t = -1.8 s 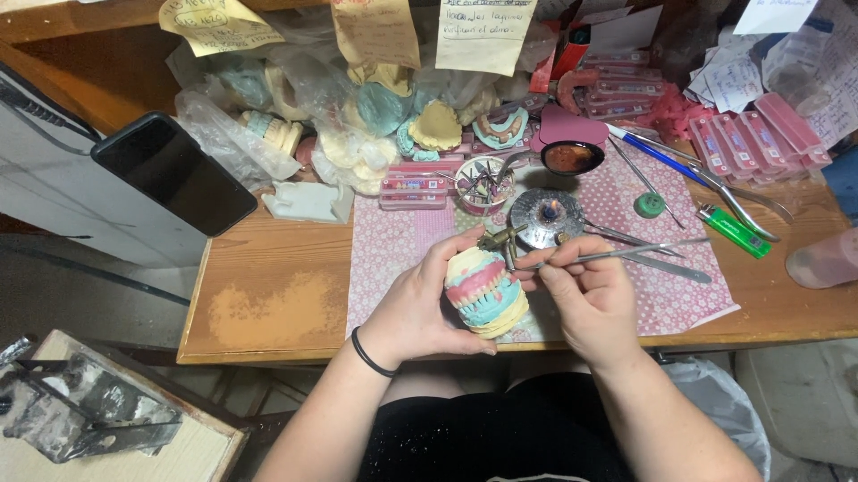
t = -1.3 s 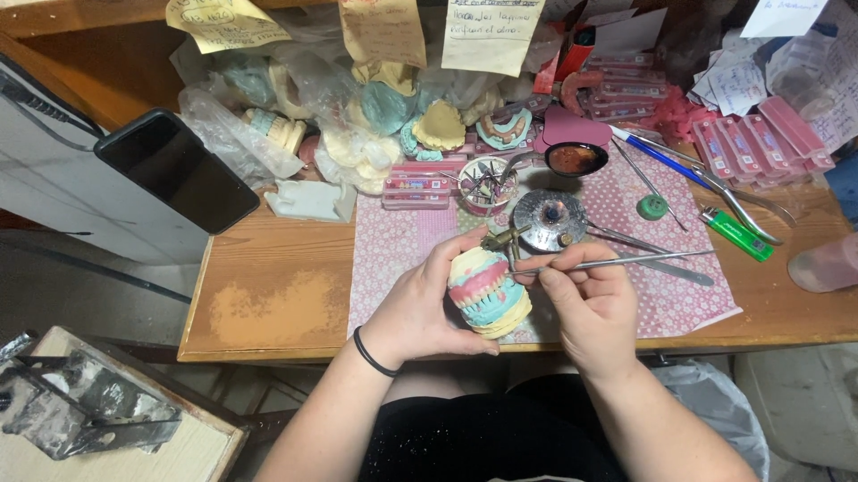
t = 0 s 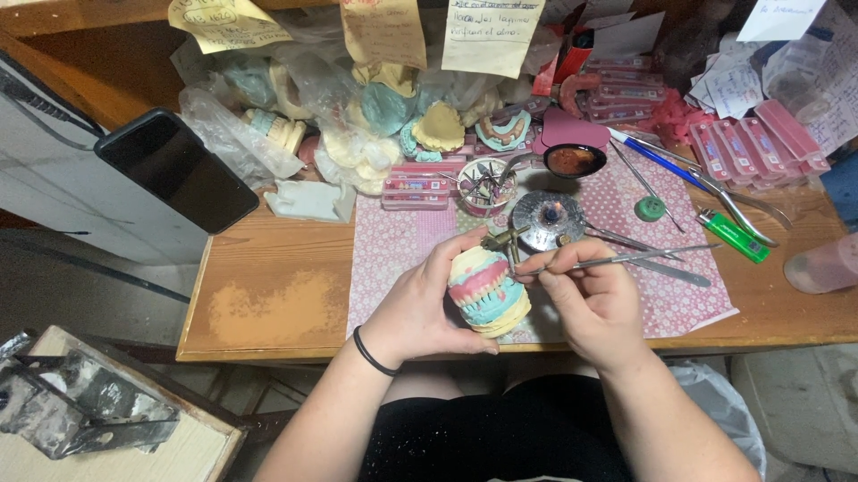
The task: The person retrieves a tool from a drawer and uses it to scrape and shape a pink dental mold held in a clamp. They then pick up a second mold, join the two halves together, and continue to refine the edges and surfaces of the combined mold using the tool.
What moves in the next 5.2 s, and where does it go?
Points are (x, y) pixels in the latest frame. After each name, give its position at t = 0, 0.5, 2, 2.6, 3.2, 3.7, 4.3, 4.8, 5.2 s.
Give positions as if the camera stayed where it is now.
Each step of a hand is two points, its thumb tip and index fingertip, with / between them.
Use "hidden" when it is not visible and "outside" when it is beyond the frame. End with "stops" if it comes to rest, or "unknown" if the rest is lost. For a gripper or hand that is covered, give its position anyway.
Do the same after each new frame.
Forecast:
long metal wax carving tool: (614, 260) (613, 266) (613, 272) (614, 278) (615, 278) (613, 289) (618, 271) (612, 281) (606, 294)
right hand: (543, 273)/(552, 270) (538, 276)/(551, 271) (538, 279)/(550, 278) (532, 283)/(546, 280) (529, 283)/(543, 283) (535, 286)/(545, 290) (536, 284)/(547, 284) (533, 288)/(545, 286) (522, 292)/(535, 291)

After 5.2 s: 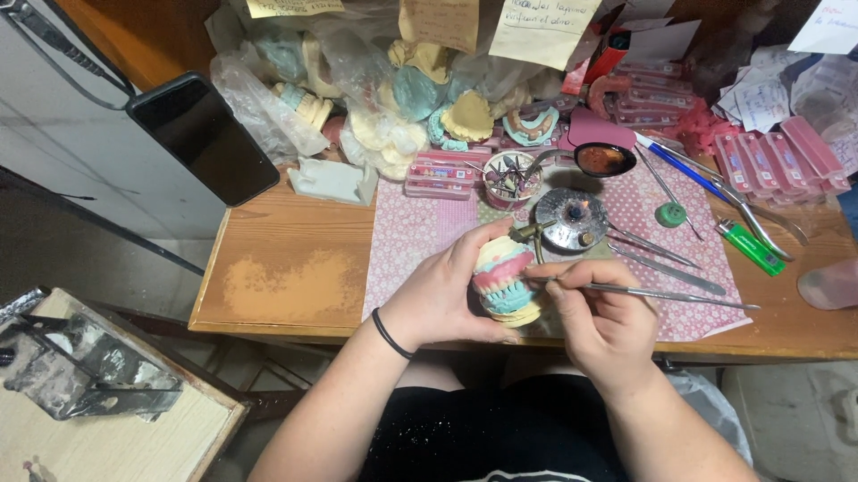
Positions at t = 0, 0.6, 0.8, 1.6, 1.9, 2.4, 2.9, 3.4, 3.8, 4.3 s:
long metal wax carving tool: (637, 292) (637, 295) (637, 294) (635, 302) (637, 295) (644, 271) (634, 267) stops

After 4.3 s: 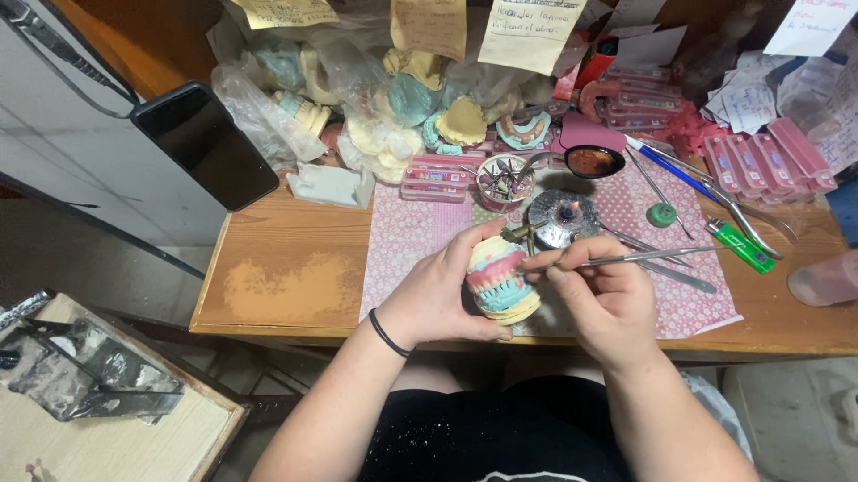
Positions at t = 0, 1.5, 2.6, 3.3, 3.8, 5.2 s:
long metal wax carving tool: (625, 258) (627, 240) (712, 88) (624, 295) (616, 290) (613, 303)
left hand: (509, 341)/(497, 230) (508, 342)/(495, 230) (508, 344)/(496, 232) (487, 336)/(491, 236) stops
right hand: (545, 273)/(555, 268) (558, 271)/(568, 261) (640, 118)/(659, 110) (566, 284)/(578, 280) (560, 283)/(581, 284) (556, 291)/(575, 292)

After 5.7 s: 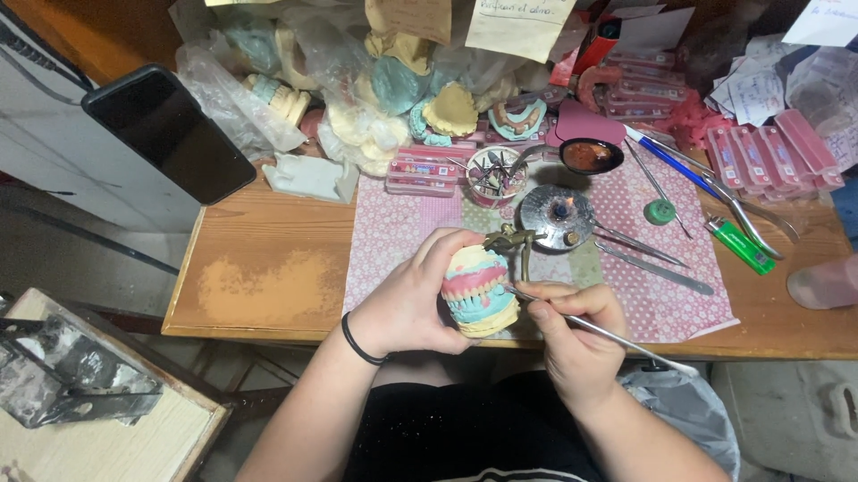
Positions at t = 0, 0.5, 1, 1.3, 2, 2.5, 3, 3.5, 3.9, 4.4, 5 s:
long metal wax carving tool: (599, 331) (607, 308) (609, 339) (591, 357) (588, 367) (590, 367) (579, 380) (585, 378) (576, 387) (538, 387) (556, 377)
right hand: (537, 308)/(559, 310) (552, 289)/(572, 292) (539, 318)/(561, 318) (520, 326)/(544, 328) (512, 331)/(537, 332) (516, 330)/(540, 331) (507, 337)/(533, 341) (515, 334)/(540, 338) (504, 340)/(530, 344) (490, 347)/(518, 355) (504, 345)/(529, 348)

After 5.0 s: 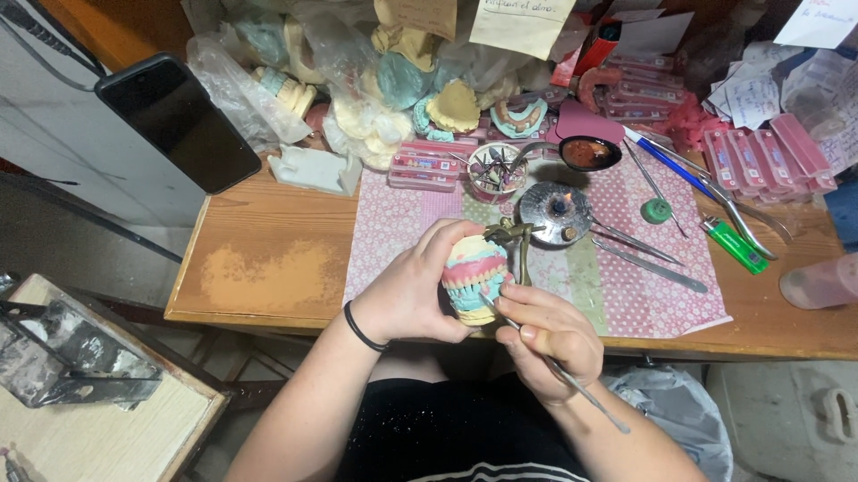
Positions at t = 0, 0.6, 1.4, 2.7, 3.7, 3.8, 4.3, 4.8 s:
long metal wax carving tool: (552, 363) (615, 292) (635, 306) (602, 338) (600, 334) (604, 330) (594, 344) (600, 338)
right hand: (502, 332)/(526, 335) (528, 286)/(553, 285) (532, 293)/(556, 291) (520, 310)/(541, 316) (513, 310)/(538, 313) (516, 311)/(542, 313) (508, 313)/(534, 318) (515, 313)/(539, 316)

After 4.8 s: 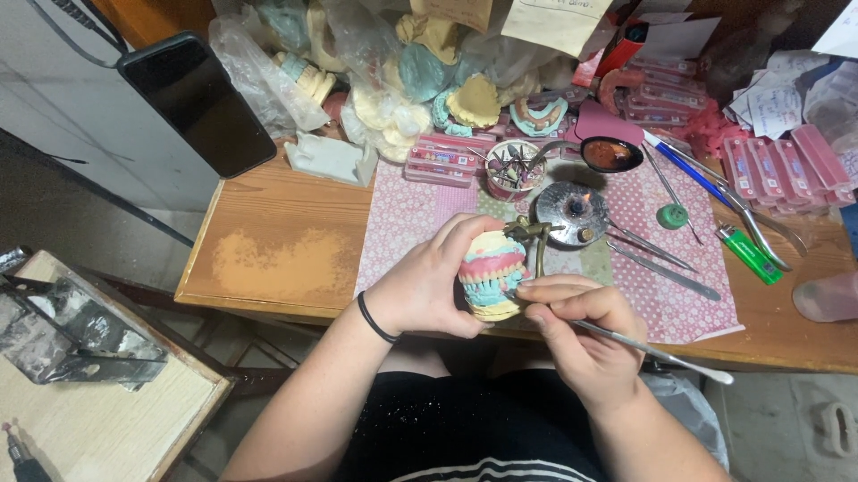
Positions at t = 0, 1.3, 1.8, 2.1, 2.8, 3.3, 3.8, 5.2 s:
dental mold in a brass articulator: (493, 273) (498, 274) (488, 256) (487, 252) stops
long metal wax carving tool: (621, 339) (650, 310) (603, 320) (634, 317) (713, 114) (732, 154) (638, 264) (608, 242)
left hand: (483, 323)/(499, 224) (489, 326)/(501, 222) (479, 307)/(494, 207) (478, 302)/(490, 202) (481, 304)/(476, 190) (484, 308)/(476, 196) (492, 309)/(481, 197) (488, 301)/(484, 198)
right hand: (534, 310)/(559, 315) (553, 297)/(581, 300) (522, 313)/(548, 313) (544, 301)/(571, 305) (648, 136)/(669, 140) (674, 140)/(704, 147) (576, 250)/(578, 240) (536, 245)/(558, 242)

